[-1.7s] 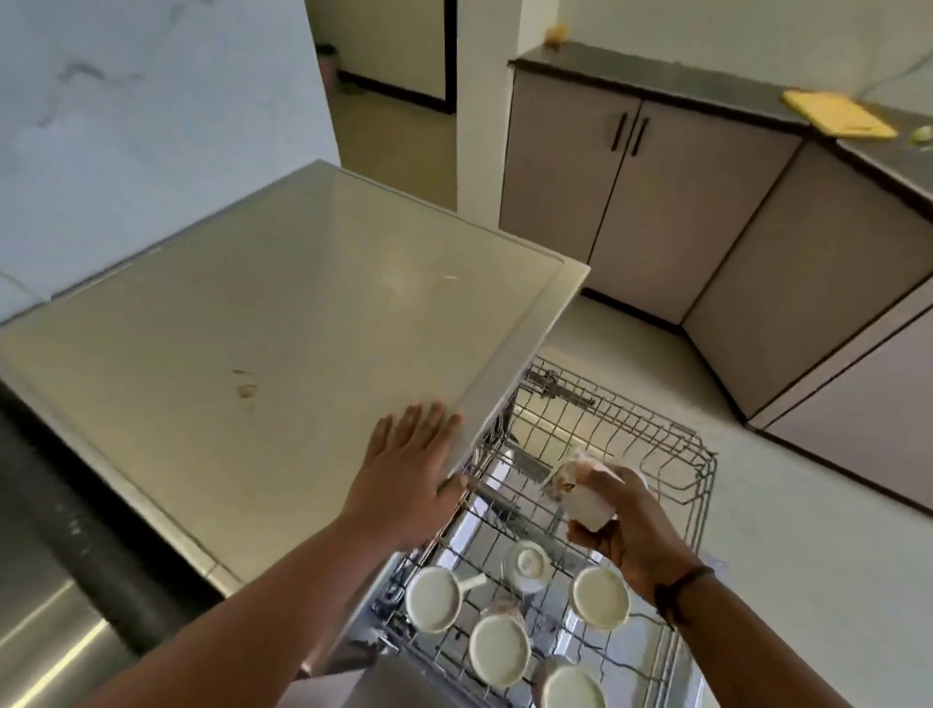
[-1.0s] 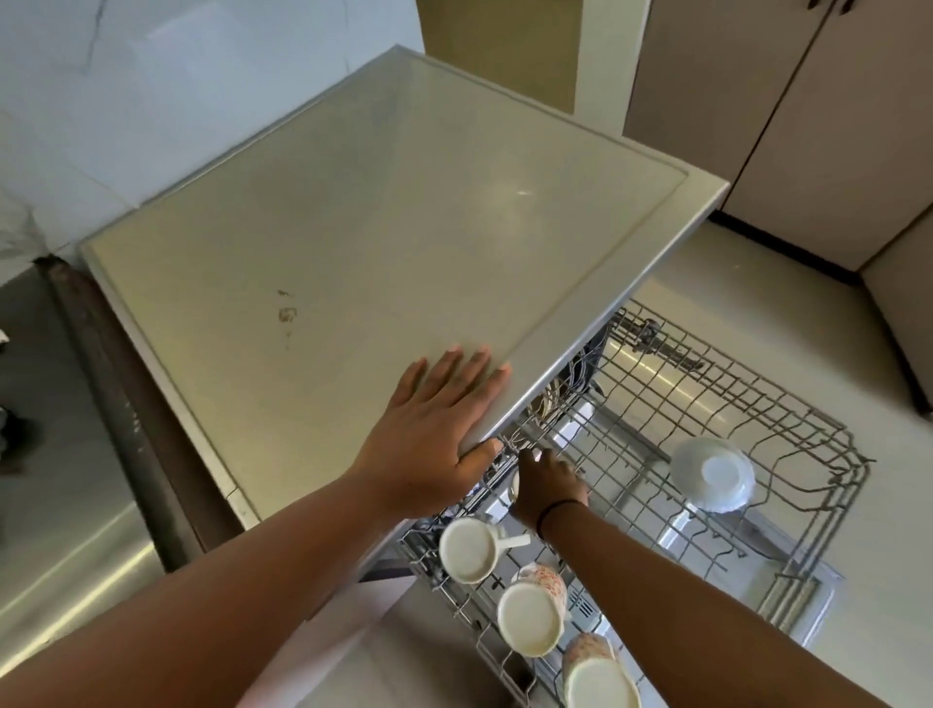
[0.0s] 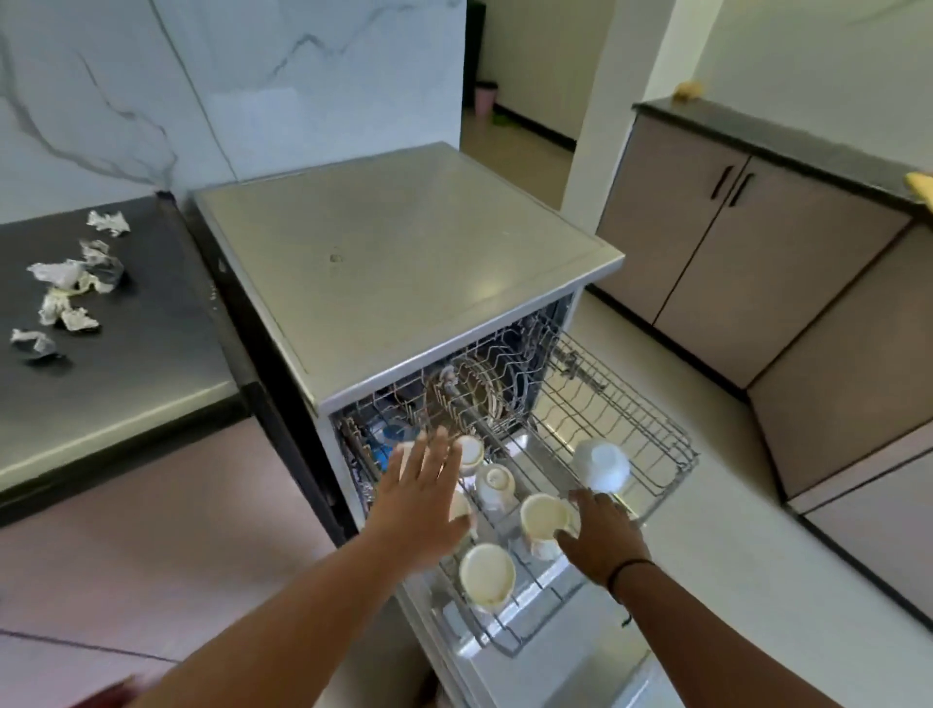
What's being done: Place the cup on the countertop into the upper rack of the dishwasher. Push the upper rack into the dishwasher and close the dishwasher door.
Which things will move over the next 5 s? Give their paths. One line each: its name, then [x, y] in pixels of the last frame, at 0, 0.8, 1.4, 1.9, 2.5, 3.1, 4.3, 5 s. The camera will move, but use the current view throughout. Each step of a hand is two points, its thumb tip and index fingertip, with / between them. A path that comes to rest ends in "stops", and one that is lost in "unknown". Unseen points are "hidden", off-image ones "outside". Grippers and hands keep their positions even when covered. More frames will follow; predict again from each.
upper dishwasher rack: [528, 474] [528, 474] [543, 455] [512, 428] [456, 377] [436, 352] hidden hidden
dishwasher door: [561, 642] [561, 642] [561, 642] [561, 642] [561, 642] [561, 642] [530, 581] [582, 584]
left hand: [476, 506]/[456, 435] [471, 598]/[488, 620] [541, 590]/[534, 599] [481, 560]/[488, 528] [406, 444]/[426, 410] [386, 415]/[417, 405] outside outside
right hand: [555, 532]/[570, 497] [686, 521]/[690, 543] [678, 466]/[659, 482] [634, 414]/[599, 441] [553, 349]/[530, 372] [528, 336]/[506, 350] [690, 634]/[681, 661] [736, 570]/[704, 593]

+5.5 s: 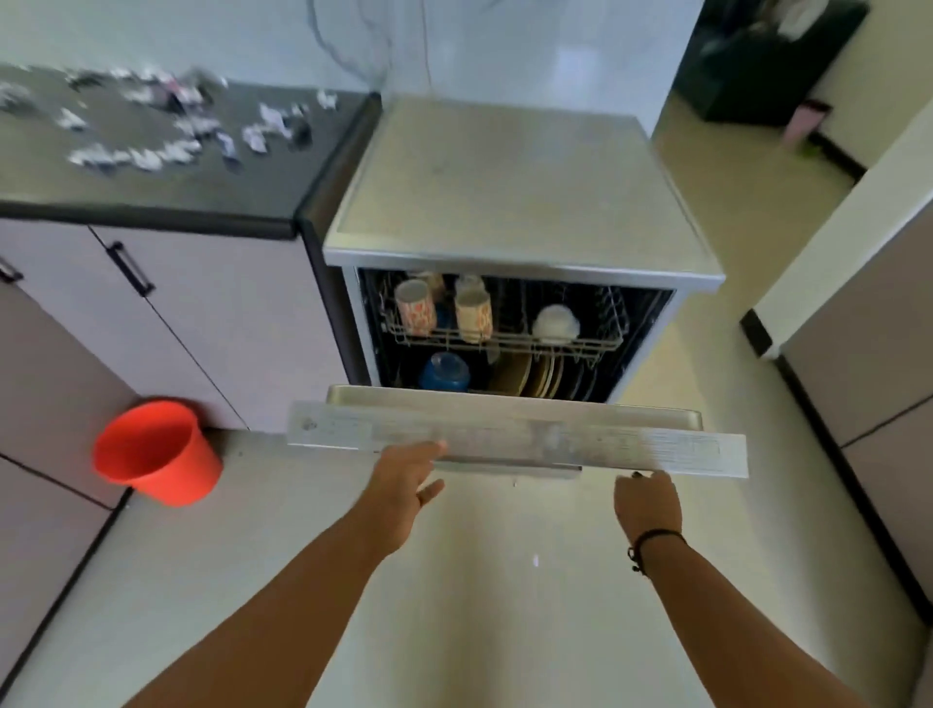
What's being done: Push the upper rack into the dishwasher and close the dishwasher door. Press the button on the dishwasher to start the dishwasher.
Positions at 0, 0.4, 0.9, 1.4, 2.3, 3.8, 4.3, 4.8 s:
dishwasher door: [518, 435] [518, 372] [515, 350] [516, 344] [489, 349] stops
left hand: [442, 442]/[429, 428] [404, 356]/[402, 334] [411, 305]/[436, 241] [432, 276]/[434, 230] [436, 246]/[425, 217] outside [351, 58]/[355, 22] [399, 223]/[398, 222]
right hand: [625, 483]/[632, 484] [630, 355]/[653, 364] [583, 312]/[585, 262] [579, 295]/[584, 251] [522, 254]/[544, 249] outside [375, 1]/outside [456, 242]/[472, 229]

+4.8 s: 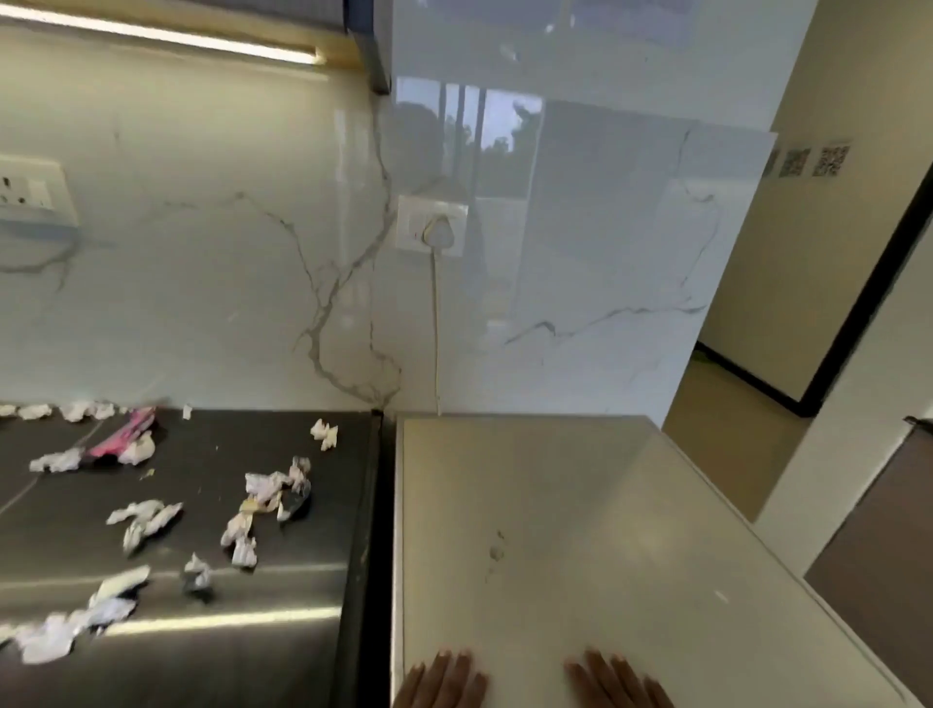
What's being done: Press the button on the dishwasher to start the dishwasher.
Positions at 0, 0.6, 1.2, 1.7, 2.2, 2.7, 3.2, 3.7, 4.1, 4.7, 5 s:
left hand: [478, 691]/[463, 663] outside/[481, 695] outside outside outside/[484, 680] outside/[487, 683] outside outside outside outside/[486, 678] outside/[484, 675]
right hand: [560, 701]/[560, 646] outside/[665, 654] outside/[664, 627] outside/[666, 627] outside/[668, 648] outside/[666, 628] outside/[667, 626] outside/[666, 632] outside/[666, 631] outside/[669, 654] outside/[669, 647]

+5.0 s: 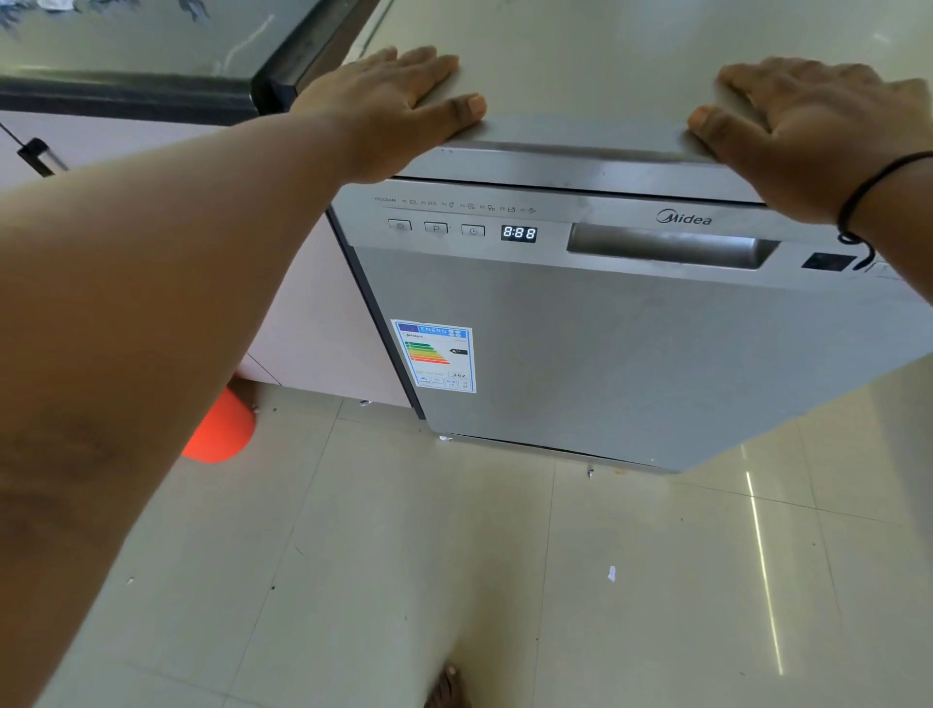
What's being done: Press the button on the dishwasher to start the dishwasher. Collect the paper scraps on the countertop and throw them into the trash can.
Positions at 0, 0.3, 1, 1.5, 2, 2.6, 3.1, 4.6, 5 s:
left hand: [477, 101]/[451, 50] [477, 102]/[452, 48] [473, 102]/[451, 46] [466, 94]/[449, 47] [348, 65]/[353, 21] outside outside outside/[77, 0] outside
right hand: [705, 110]/[740, 59] [707, 109]/[734, 67] [705, 114]/[736, 67] [711, 101]/[732, 70] [545, 74]/[620, 75] outside outside outside outside

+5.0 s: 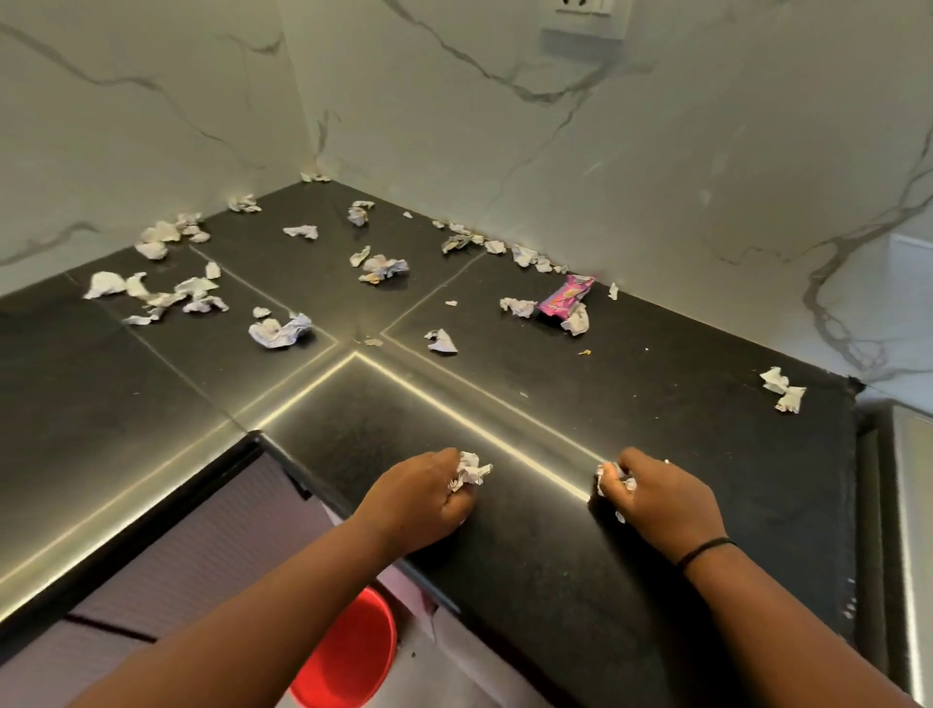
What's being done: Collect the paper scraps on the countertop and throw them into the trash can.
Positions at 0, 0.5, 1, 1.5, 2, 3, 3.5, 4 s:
bunch of white paper scraps: [468, 472] [187, 621] [280, 653] [323, 623] [323, 623] hidden hidden hidden
bunch of white and grey paper scraps: [615, 485] [316, 652] [342, 655] [336, 638] [336, 638] hidden hidden hidden
small bunch of white paper scraps: [783, 390] [783, 390] [783, 390] [783, 390] [783, 390] [783, 390] [723, 356] [589, 316]
left hand: [473, 479]/[452, 477] [180, 629]/[211, 627] [287, 650]/[294, 662] [297, 614]/[302, 626] [317, 646]/[304, 615] [469, 378]/[425, 320] [546, 335]/[513, 282] [583, 336]/[582, 265]
right hand: [606, 460]/[623, 478] [302, 596]/[305, 633] [342, 620]/[339, 633] [354, 599]/[359, 612] [331, 640]/[376, 623] [718, 454]/[806, 442] [693, 340]/[720, 347] [562, 321]/[584, 266]

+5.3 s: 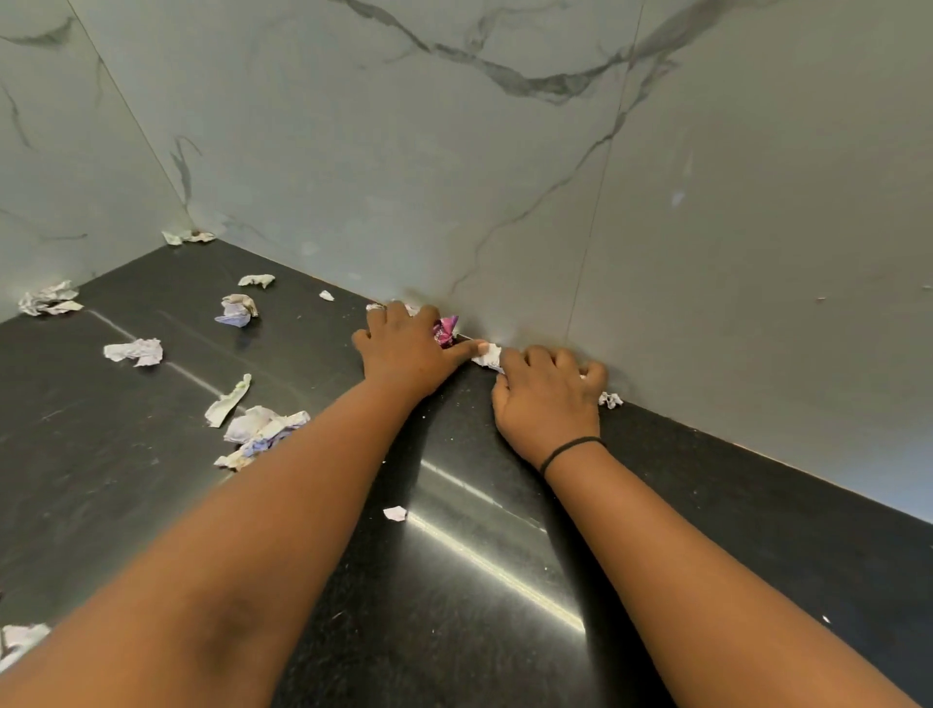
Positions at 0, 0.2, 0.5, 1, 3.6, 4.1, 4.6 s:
pink wrapper with paper scraps: [443, 331] [459, 335] [471, 364] [475, 507] outside hidden hidden
small bunch of white paper scraps: [491, 358] [505, 358] [518, 382] hidden hidden hidden hidden
left hand: [486, 342]/[431, 323] [495, 344]/[444, 332] [475, 364]/[456, 367] [462, 515]/[441, 503] outside unknown
right hand: [511, 381]/[513, 375] [519, 381]/[520, 368] [524, 419]/[535, 410] [528, 553]/[542, 546] outside outside outside

